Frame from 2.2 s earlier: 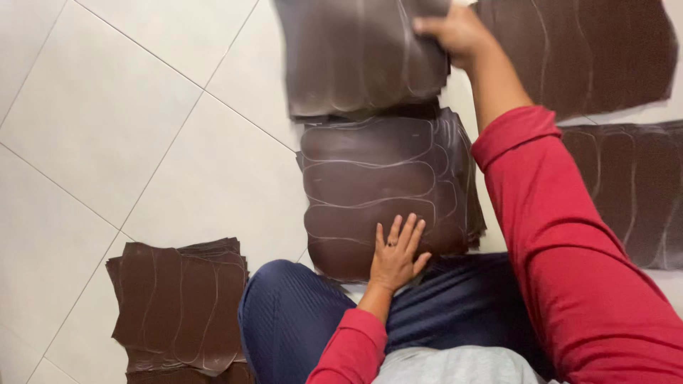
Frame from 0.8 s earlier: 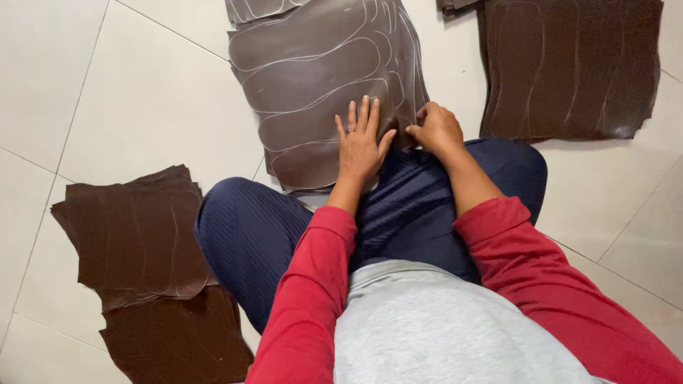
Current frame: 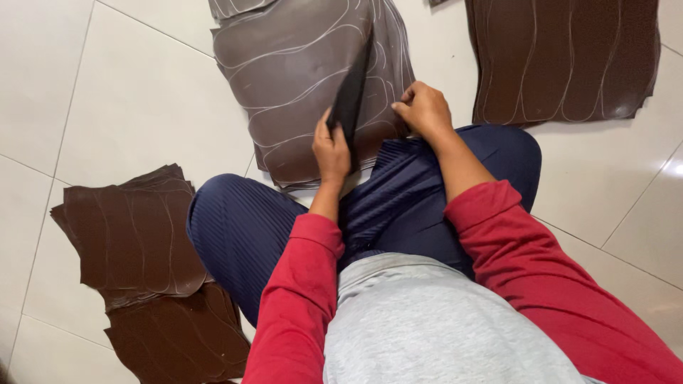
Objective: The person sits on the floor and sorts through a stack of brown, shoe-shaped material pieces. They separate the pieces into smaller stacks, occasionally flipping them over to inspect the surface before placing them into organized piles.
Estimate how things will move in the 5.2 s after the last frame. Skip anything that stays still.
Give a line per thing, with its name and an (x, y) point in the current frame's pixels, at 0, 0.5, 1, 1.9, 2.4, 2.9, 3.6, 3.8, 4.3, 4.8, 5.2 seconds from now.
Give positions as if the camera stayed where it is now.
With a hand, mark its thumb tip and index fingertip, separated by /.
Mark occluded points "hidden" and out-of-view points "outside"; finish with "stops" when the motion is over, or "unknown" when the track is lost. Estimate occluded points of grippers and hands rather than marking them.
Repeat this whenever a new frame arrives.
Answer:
left hand: (336, 124)/(330, 109) (328, 122)/(328, 114) (337, 125)/(330, 115) (347, 133)/(339, 126) (348, 132)/(341, 121) (335, 127)/(328, 119) (342, 132)/(336, 123) (354, 137)/(344, 114) (329, 127)/(327, 124) (325, 124)/(325, 122) (339, 126)/(336, 123)
right hand: (390, 105)/(403, 101) (383, 126)/(401, 114) (384, 120)/(396, 110) (371, 113)/(378, 116) (368, 125)/(382, 123) (375, 117)/(383, 112) (359, 107)/(367, 111) (360, 98)/(362, 102) (375, 115)/(392, 101) (387, 126)/(399, 118) (365, 111)/(375, 112)

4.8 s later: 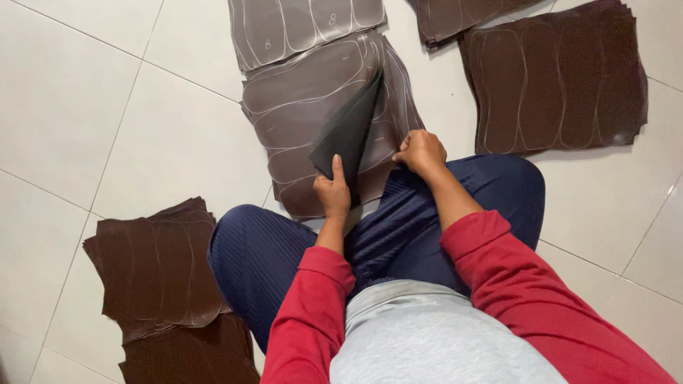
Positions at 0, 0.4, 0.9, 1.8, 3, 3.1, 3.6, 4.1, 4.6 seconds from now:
left hand: (336, 157)/(337, 156) (350, 159)/(347, 156) (358, 162)/(344, 151) (336, 159)/(331, 156) (336, 157)/(330, 154) (336, 157)/(332, 154) (343, 160)/(338, 156) (329, 157)/(325, 158) (336, 158)/(330, 155)
right hand: (395, 159)/(406, 151) (374, 145)/(382, 146) (372, 136)/(365, 143) (389, 150)/(400, 146) (396, 155)/(409, 148) (392, 154)/(405, 148) (365, 146)/(367, 146) (388, 145)/(398, 135) (390, 159)/(407, 147)

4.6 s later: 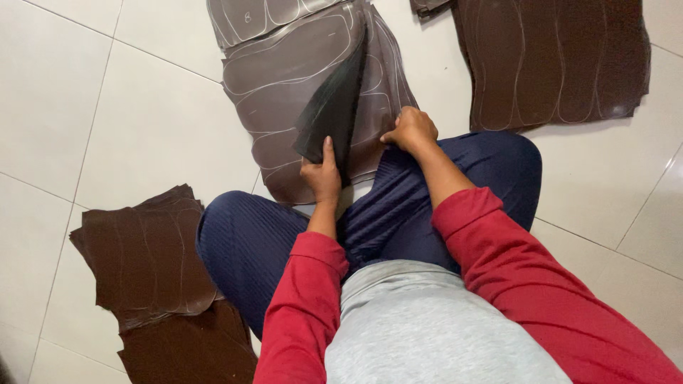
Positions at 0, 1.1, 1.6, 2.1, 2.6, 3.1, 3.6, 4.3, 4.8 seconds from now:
left hand: (327, 140)/(321, 136) (364, 151)/(331, 126) (317, 136)/(315, 135) (320, 136)/(327, 143) (343, 144)/(330, 136) (323, 137)/(317, 134) (326, 137)/(323, 135) (344, 144)/(338, 140) (328, 139)/(321, 135)
right hand: (384, 139)/(400, 126) (366, 115)/(348, 116) (390, 132)/(406, 122) (372, 129)/(381, 124) (360, 126)/(346, 115) (409, 162)/(409, 157) (384, 150)/(398, 143) (356, 130)/(362, 141) (388, 146)/(407, 138)

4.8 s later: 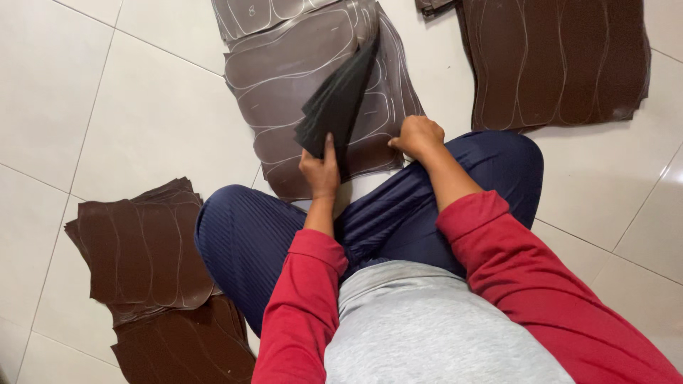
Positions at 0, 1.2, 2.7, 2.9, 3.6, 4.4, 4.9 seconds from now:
left hand: (329, 136)/(322, 132) (346, 138)/(338, 134) (361, 158)/(364, 129) (363, 158)/(371, 131) (364, 159)/(369, 139) (347, 154)/(349, 129) (347, 153)/(348, 124)
right hand: (389, 145)/(407, 137) (383, 152)/(398, 132) (385, 120)/(377, 126) (382, 113)/(375, 127) (385, 106)/(379, 125) (375, 124)/(373, 115) (378, 121)/(376, 112)

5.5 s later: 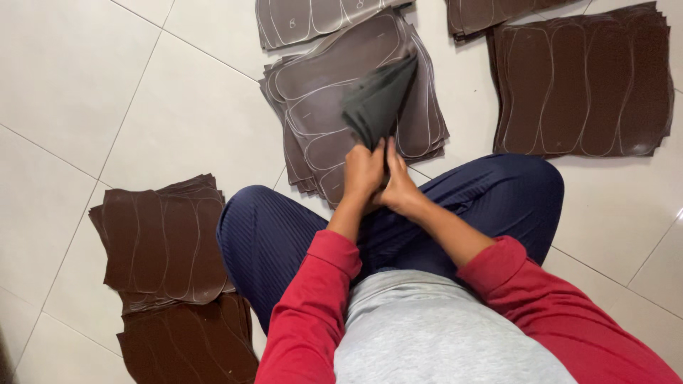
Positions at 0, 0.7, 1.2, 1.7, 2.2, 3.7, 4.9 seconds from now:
brown sheet stack marked 1: (354, 109) (376, 111) (395, 133) (394, 128) (459, 94) (271, 35) (540, 118)
brown sheet stack marked 0: (350, 117) (350, 117) (350, 117) (350, 117) (350, 117) (350, 117) (355, 103)
left hand: (382, 139)/(371, 151) (440, 130)/(414, 109) (367, 141)/(342, 114) (341, 133)/(330, 120) (355, 149)/(322, 133) (376, 167)/(351, 157) (322, 144)/(291, 145)
right hand: (370, 196)/(392, 137) (415, 160)/(408, 154) (421, 178)/(415, 175) (432, 168)/(430, 160) (481, 115)/(473, 84) (318, 4)/(306, 6) (611, 139)/(594, 141)

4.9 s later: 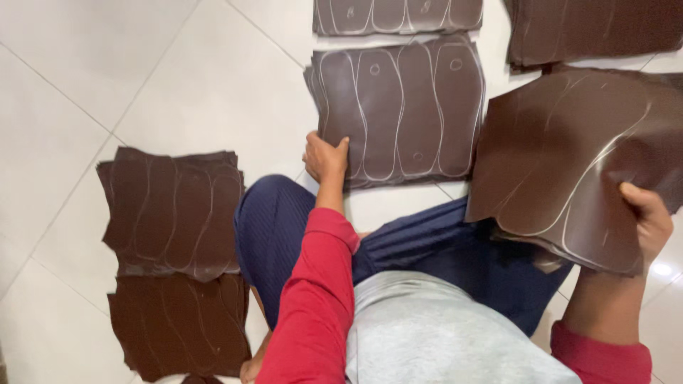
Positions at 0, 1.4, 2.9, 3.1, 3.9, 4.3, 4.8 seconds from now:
brown sheet stack marked 1: (576, 165) (397, 132) stops
brown sheet stack marked 0: (397, 111) (217, 92) (223, 6) stops
left hand: (347, 141)/(314, 135) (170, 72)/(179, 68) (329, 53)/(289, 20) (382, 116)/(351, 83) (396, 151)/(374, 119) (396, 170)/(369, 136) (370, 169)/(352, 148)
right hand: (635, 198)/(618, 197) (466, 152)/(471, 140) (430, 148)/(455, 103) (405, 159)/(420, 118) (400, 151)/(413, 110) (395, 152)/(409, 112) (416, 139)/(432, 105)

